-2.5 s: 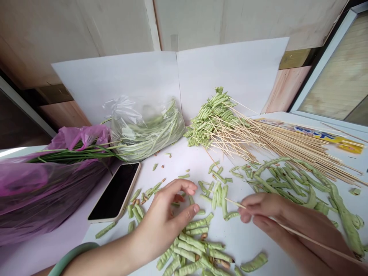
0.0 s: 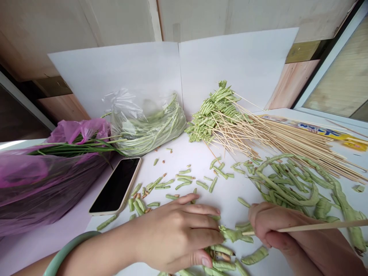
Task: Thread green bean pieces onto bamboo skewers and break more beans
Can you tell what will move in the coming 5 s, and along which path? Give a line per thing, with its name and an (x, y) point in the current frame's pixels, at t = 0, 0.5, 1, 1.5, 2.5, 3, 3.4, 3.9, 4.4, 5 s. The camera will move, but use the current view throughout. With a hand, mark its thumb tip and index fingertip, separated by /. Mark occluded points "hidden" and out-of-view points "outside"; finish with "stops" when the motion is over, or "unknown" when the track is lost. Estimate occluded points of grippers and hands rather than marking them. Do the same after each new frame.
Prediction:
bamboo skewer with bean pieces: (287, 229) (287, 229) (284, 227) (281, 223) (290, 216) (284, 213) (277, 213) (272, 210) (273, 205) (266, 217)
short green bean piece: hidden hidden hidden hidden hidden (201, 196) (204, 202) (204, 205) (203, 205) (198, 200)
slender green bean piece: hidden hidden hidden hidden (224, 222) (226, 212) (223, 207) (222, 209) (217, 208) (214, 205)
left hand: (220, 273)/(226, 249) (221, 275)/(224, 247) outside/(223, 246) outside/(222, 248) (187, 243)/(192, 241) (205, 197)/(198, 204) (209, 203)/(201, 210) (211, 210)/(201, 214) (212, 209)/(202, 214) (207, 202)/(199, 207)
right hand: (258, 227)/(265, 245) (263, 233)/(266, 250) (259, 227)/(262, 246) (249, 226)/(260, 249) (268, 214)/(264, 228) (276, 203)/(266, 221) (273, 205)/(261, 218) (268, 203)/(256, 222) (254, 197)/(247, 219) (249, 208)/(252, 228)

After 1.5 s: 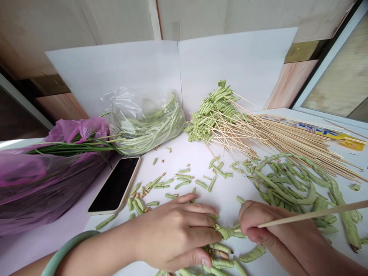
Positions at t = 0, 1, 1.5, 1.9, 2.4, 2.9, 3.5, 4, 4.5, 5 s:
bamboo skewer with bean pieces: (279, 222) (287, 214) (282, 211) (275, 212) (270, 209) (271, 204) (265, 216) (264, 223) (267, 228) (266, 236)
short green bean piece: hidden hidden (200, 194) (203, 200) (203, 204) (202, 204) (197, 199) (197, 202) (199, 210) (201, 218)
slender green bean piece: hidden (223, 221) (225, 211) (221, 206) (220, 208) (216, 207) (213, 204) (211, 209) (212, 217) (212, 223)
left hand: (221, 274)/(220, 246) (186, 241)/(191, 239) (204, 196)/(197, 203) (208, 202)/(200, 209) (209, 209)/(200, 212) (211, 208)/(201, 213) (206, 201)/(198, 206) (206, 205)/(200, 215) (208, 214)/(204, 221) (212, 224)/(206, 231)
right hand: (247, 225)/(258, 247) (266, 212)/(262, 226) (274, 202)/(264, 219) (271, 203)/(259, 217) (266, 201)/(255, 220) (253, 196)/(246, 217) (247, 207)/(250, 226) (245, 216)/(250, 239) (252, 225)/(264, 249) (248, 236)/(253, 253)

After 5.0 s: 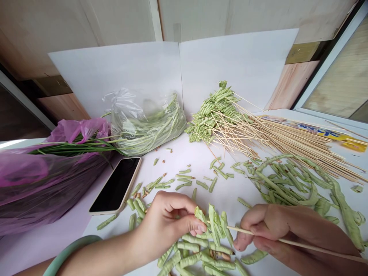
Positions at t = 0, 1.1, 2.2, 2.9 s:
bamboo skewer with bean pieces: (267, 237) (267, 247) (278, 187) (274, 215)
short green bean piece: (202, 219) (204, 224) (224, 198) (213, 208)
slender green bean piece: (213, 224) (213, 232) (230, 198) (222, 210)
left hand: (213, 225)/(207, 231) (220, 236)/(208, 239) (188, 239)/(203, 239) (211, 213)/(201, 215)
right hand: (250, 237)/(255, 254) (250, 246)/(257, 269) (258, 182)/(263, 199) (255, 207)/(268, 227)

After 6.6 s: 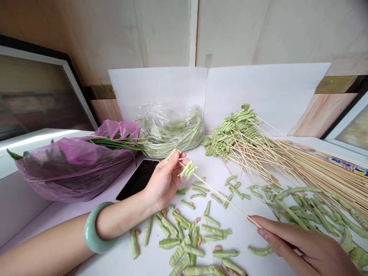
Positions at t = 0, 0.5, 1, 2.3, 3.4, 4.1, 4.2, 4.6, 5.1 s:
bamboo skewer with bean pieces: (216, 192) (215, 193) (217, 188) (218, 189) (224, 171) (259, 129) hidden hidden hidden
short green bean piece: (170, 156) (170, 155) (179, 159) (183, 160) (186, 154) hidden hidden hidden hidden
left hand: (180, 151)/(185, 156) (184, 154)/(187, 155) (172, 149)/(186, 154) (192, 162)/(193, 169) (186, 155)/(188, 157) (191, 162)/(188, 163) (193, 168)/(189, 164) (205, 222)/(216, 226) (201, 209)/(202, 218)

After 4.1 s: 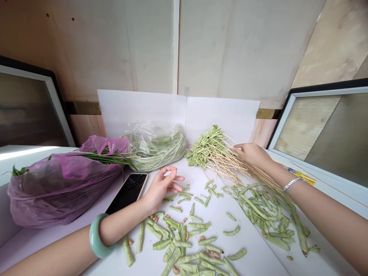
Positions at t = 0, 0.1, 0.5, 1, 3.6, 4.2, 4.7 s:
bare bamboo skewer: hidden hidden hidden hidden (258, 195) (264, 191) (229, 184)
left hand: (178, 170)/(175, 172) (180, 174)/(176, 172) (191, 218)/(200, 219) (187, 210)/(189, 218) (180, 193)/(187, 191) (160, 172)/(162, 171) (145, 183)/(143, 171)
right hand: (235, 152)/(237, 149) (245, 148)/(247, 145) (284, 175)/(285, 173) (325, 184)/(324, 179) (277, 164)/(269, 168) (258, 166)/(261, 147) (224, 158)/(228, 144)

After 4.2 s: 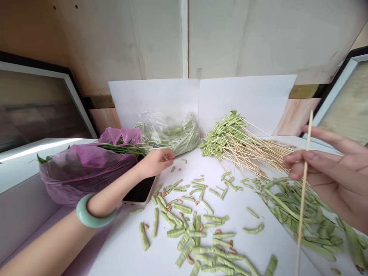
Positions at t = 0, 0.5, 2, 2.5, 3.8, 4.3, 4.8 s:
bare bamboo skewer: (304, 188) (253, 177) (248, 162) (243, 165) stops
left hand: (172, 161)/(173, 160) (158, 172)/(156, 161) (134, 179)/(133, 183) (132, 184)/(135, 190) (133, 186)/(137, 181) (132, 187)/(135, 180) (124, 187)/(137, 184)
right hand: (298, 157)/(302, 130) (247, 147)/(253, 129) (238, 162)/(235, 158) (240, 162)/(237, 166) (240, 159)/(237, 167) stops

